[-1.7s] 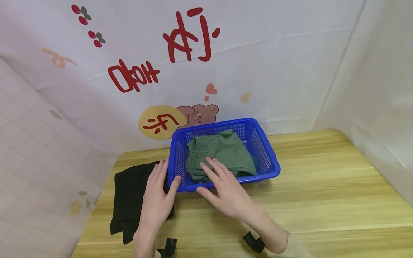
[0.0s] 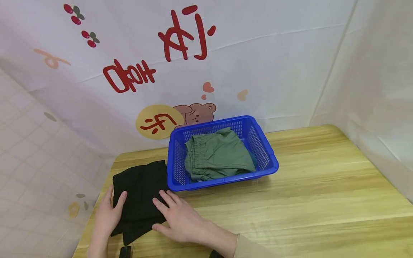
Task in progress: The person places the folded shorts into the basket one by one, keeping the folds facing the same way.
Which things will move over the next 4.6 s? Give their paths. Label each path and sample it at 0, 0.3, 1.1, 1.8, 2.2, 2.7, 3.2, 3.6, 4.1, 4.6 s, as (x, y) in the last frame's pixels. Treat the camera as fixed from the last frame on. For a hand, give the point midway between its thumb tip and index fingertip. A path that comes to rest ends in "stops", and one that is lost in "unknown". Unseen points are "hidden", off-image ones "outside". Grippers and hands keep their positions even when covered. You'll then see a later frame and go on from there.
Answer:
black folded shorts: (140, 197) (140, 198) (143, 204) (148, 215) (153, 222) (167, 229) (195, 230) (218, 225) (232, 222) (233, 223)
left hand: (117, 188) (116, 195) (122, 207) (130, 214) (133, 221) (149, 222) (174, 221) (196, 216) (211, 212) (215, 210)
right hand: (152, 214) (156, 201) (162, 190) (164, 203) (168, 208) (181, 219) (212, 216) (235, 214) (245, 208) (246, 211)

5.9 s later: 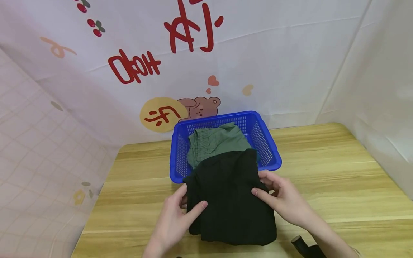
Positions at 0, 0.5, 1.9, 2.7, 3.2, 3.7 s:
black folded shorts: (229, 198) (229, 186) (214, 135) (218, 140) (221, 145) hidden
left hand: (206, 198) (199, 181) (185, 128) (192, 128) (196, 133) unknown
right hand: (254, 186) (255, 176) (237, 116) (237, 120) (238, 126) unknown

